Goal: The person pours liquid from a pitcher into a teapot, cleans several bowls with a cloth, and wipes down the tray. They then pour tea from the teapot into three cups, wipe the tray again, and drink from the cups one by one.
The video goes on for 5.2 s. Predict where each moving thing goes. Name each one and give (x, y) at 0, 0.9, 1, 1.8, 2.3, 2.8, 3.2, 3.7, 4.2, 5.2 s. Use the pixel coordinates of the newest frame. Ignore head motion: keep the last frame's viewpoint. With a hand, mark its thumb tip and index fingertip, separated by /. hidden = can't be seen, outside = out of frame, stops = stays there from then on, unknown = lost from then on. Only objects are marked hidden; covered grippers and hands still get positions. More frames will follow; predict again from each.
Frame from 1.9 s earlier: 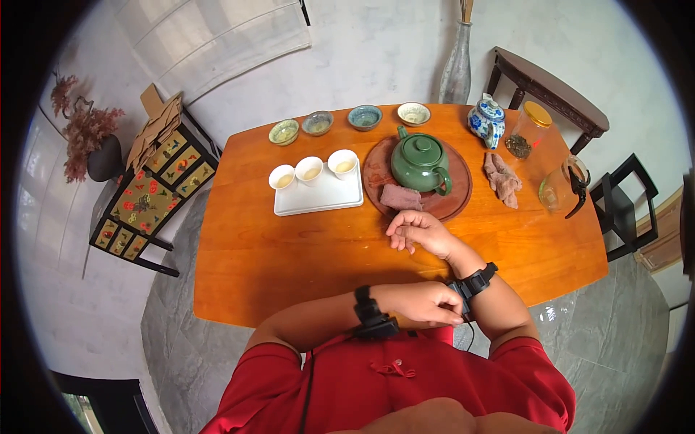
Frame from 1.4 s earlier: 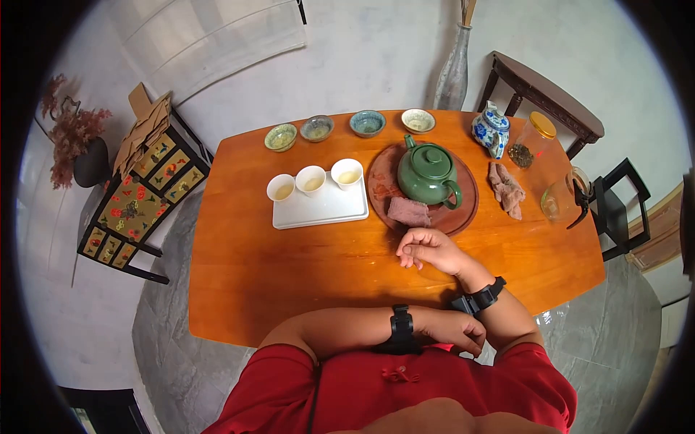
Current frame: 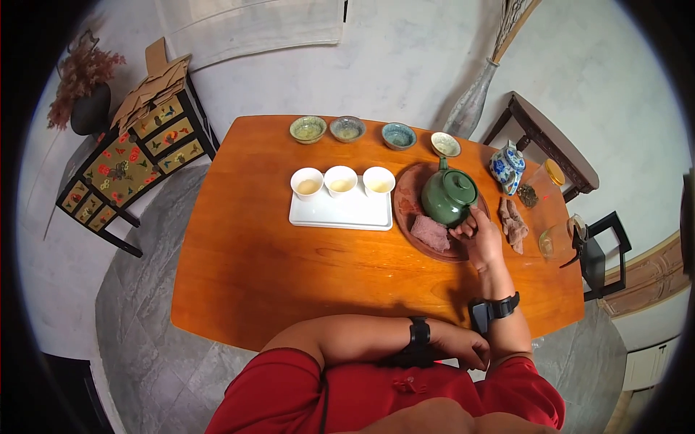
green ceramic teapot: (448, 197) (474, 163) (474, 164) (468, 168) (466, 162) (429, 150) (423, 154) (402, 125) (367, 136) (336, 133)
left hand: (481, 369)/(483, 370) (484, 364)/(479, 357) (484, 364)/(479, 357) (483, 365)/(481, 357) (482, 363)/(479, 360) (469, 360)/(462, 361) (469, 359)/(465, 360) (465, 364)/(463, 362) (472, 360)/(467, 361) (481, 358)/(471, 359)
right hand: (476, 205)/(473, 223) (502, 162)/(500, 182) (500, 162)/(498, 181) (496, 161)/(493, 182) (497, 160)/(494, 182) (461, 141)/(461, 164) (452, 138)/(454, 161) (436, 112)/(437, 133) (389, 113)/(396, 134) (357, 108)/(361, 128)

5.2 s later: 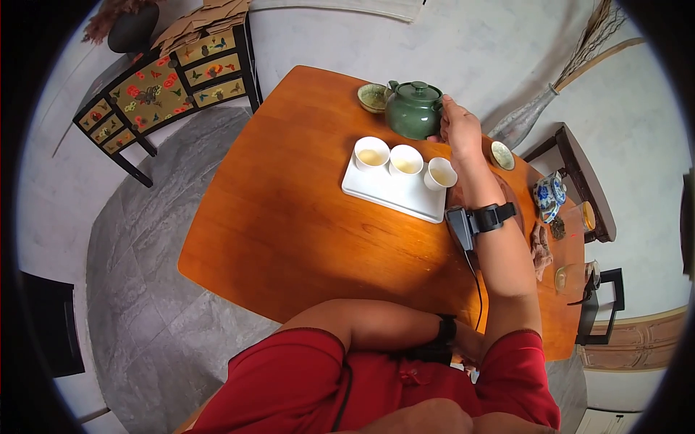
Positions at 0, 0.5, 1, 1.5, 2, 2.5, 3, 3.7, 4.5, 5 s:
green ceramic teapot: (414, 111) (466, 111) (502, 195) (491, 212) (507, 188) (470, 189) (480, 164) (442, 181) (531, 201) (510, 215)
left hand: (491, 370)/(480, 369) (479, 371)/(474, 371) (479, 369)/(474, 367) (480, 368)/(475, 365) (480, 368)/(473, 367) (474, 368)/(471, 366) (477, 368)/(473, 366) stops
right hand: (446, 95)/(446, 116) (518, 122)/(514, 147) (552, 205)/(545, 232) (537, 215)/(533, 242) (561, 204)/(554, 233) (524, 188)/(522, 221) (546, 177)/(538, 211) (504, 176)/(499, 212) (568, 224)/(557, 245) (533, 232)/(521, 250)

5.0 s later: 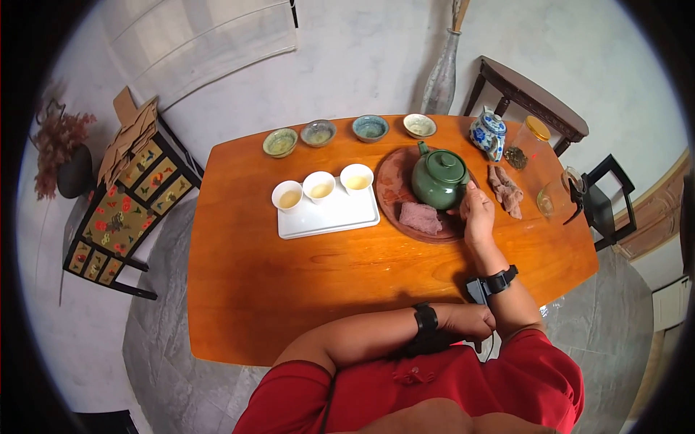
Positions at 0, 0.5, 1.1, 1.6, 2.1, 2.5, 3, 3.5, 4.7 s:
left hand: (485, 338)/(475, 337) (486, 340)/(474, 334) (487, 344)/(473, 340) (479, 365)/(473, 359) (484, 360)/(472, 354) stops

